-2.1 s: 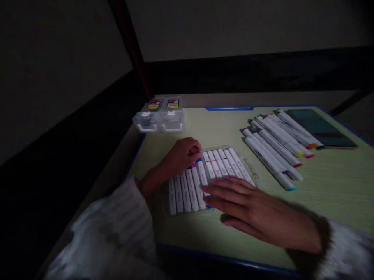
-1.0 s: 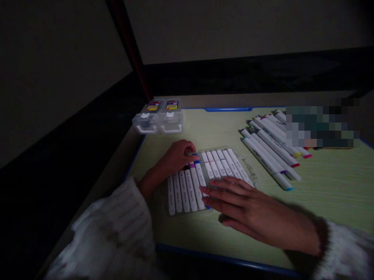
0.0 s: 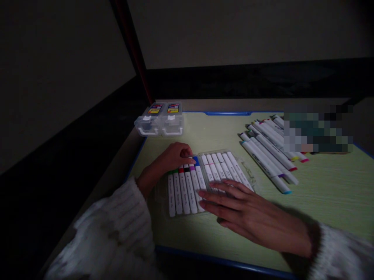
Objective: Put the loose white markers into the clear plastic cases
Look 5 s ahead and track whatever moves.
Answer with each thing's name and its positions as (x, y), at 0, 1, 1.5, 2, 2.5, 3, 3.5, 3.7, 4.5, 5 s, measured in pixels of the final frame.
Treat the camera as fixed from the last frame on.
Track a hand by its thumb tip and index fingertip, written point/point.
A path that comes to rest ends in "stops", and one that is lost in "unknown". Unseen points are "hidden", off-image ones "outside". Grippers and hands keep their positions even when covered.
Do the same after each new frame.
clear flat marker case with illustrated label: (204, 183) (204, 183) (204, 183) (204, 183) (204, 183) (204, 183) (204, 183) (205, 182) (208, 177) (208, 176)
left hand: (194, 163)/(191, 160) (193, 162)/(196, 159) (192, 162)/(195, 160) (190, 153)/(194, 152) (201, 161)/(210, 152) (187, 153)/(189, 153) (187, 156)/(188, 160) (180, 157)/(179, 159) (173, 159)/(176, 158) (173, 161)/(178, 160)
right hand: (217, 220)/(200, 205) (219, 212)/(206, 203) (219, 213)/(205, 205) (219, 215)/(207, 205) (229, 215)/(215, 209) (229, 216)/(209, 204) (228, 219)/(208, 205) (229, 212)/(217, 209) (235, 200)/(230, 207) (234, 200)/(228, 206)

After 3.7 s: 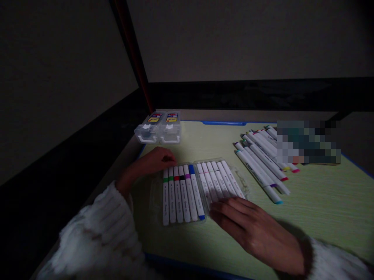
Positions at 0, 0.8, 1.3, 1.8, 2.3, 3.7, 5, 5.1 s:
clear flat marker case with illustrated label: (199, 191) (203, 185) (203, 184) (203, 184) (202, 185) (202, 185) (214, 179) (217, 178)
left hand: (176, 164)/(175, 166) (170, 166)/(172, 165) (170, 168)/(174, 167) (173, 166)/(179, 165) (175, 168)/(181, 166) (167, 162)/(169, 163) (199, 180)/(204, 149) (203, 185)/(209, 154)
right hand: (220, 221)/(209, 217) (227, 209)/(223, 216) (226, 209)/(221, 215) (227, 211)/(220, 215) (227, 212)/(221, 216) (240, 196)/(234, 194) (233, 223)/(217, 182) (240, 217)/(218, 180)

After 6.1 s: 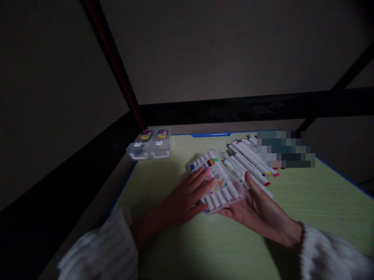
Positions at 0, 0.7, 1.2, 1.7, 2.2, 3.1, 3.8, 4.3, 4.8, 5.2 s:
clear flat marker case with illustrated label: (215, 183) (216, 184) (216, 184) (213, 186) (212, 184) (215, 178) (215, 192) stops
left hand: (211, 210)/(216, 181) (212, 211)/(217, 184) (212, 212)/(216, 186) (211, 211)/(216, 188) (208, 205)/(213, 182) (196, 180)/(196, 160) (199, 186)/(193, 167) (198, 185)/(193, 167) (198, 185)/(194, 163) (199, 186)/(195, 168)
right hand: (242, 173)/(210, 178) (239, 177)/(229, 175) (231, 187)/(229, 167) (229, 190)/(226, 171) (233, 183)/(230, 170) (235, 184)/(236, 166) (235, 186)/(236, 172) (238, 187)/(241, 169) (235, 187)/(236, 167) (235, 186)/(232, 171)

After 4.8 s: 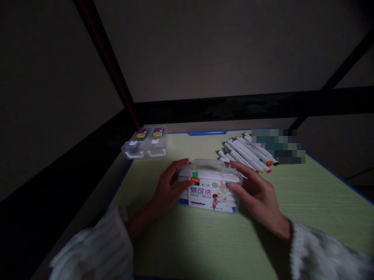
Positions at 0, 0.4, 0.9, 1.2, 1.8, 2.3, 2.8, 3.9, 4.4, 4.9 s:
clear flat marker case with illustrated label: (209, 188) (209, 190) (211, 182) (212, 182) (211, 182) (211, 181) (208, 177) (168, 175) (150, 177) (146, 178)
left hand: (193, 182)/(189, 161) (194, 183)/(190, 166) (193, 185)/(188, 164) (192, 189)/(188, 165) (193, 189)/(189, 168) (192, 188)/(187, 163) (191, 186)/(181, 159) (151, 170)/(148, 165) (134, 171)/(129, 168) (128, 175)/(121, 173)
right hand: (229, 183)/(230, 164) (229, 183)/(226, 168) (225, 189)/(228, 167) (227, 190)/(233, 169) (228, 190)/(232, 173) (226, 188)/(232, 166) (221, 186)/(222, 169) (177, 182)/(180, 164) (159, 193)/(161, 173) (158, 197)/(159, 174)

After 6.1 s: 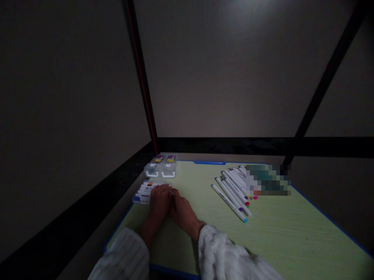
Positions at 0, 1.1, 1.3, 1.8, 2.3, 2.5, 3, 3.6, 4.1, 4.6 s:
clear plastic box with white handle: (169, 166) (169, 166) (169, 166) (173, 164) (172, 165) (172, 166) (173, 166) (176, 167) (176, 170) (179, 172)
left hand: (168, 193)/(173, 189) (176, 170)/(172, 161) (176, 173)/(173, 163) (178, 173)/(177, 164) (177, 174)/(175, 165) (178, 175)/(176, 165) (179, 175)/(177, 165) (181, 172)/(178, 166) (182, 174)/(179, 167) (185, 176)/(183, 170)
right hand: (173, 205)/(169, 190) (228, 197)/(223, 193) (230, 196)/(225, 192) (230, 195)/(226, 192) (230, 195)/(226, 191) (231, 195)/(226, 191) (237, 188)/(233, 183) (248, 182)/(245, 176) (243, 178)/(246, 173) (243, 181)/(244, 177)

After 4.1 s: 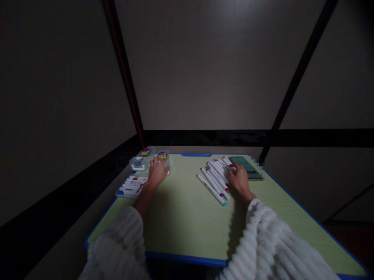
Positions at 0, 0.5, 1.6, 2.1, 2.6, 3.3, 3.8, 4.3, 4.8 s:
clear plastic box with white handle: (162, 163) (166, 164) (169, 171) stops
bunch of loose white markers: (217, 177) (217, 177) (217, 177) (217, 177) (215, 176) (209, 176) stops
left hand: (168, 167)/(166, 160) (172, 168)/(170, 162) (153, 193)/(155, 174) (159, 171)/(162, 157) (223, 214)/(219, 188) (214, 199)/(212, 182) stops
right hand: (227, 167)/(229, 163) (227, 170)/(228, 167) (227, 171)/(228, 168) (225, 171)/(225, 168) (222, 174)/(222, 172) (216, 176)/(217, 175) (224, 170)/(226, 170) (226, 170)/(229, 172) unknown

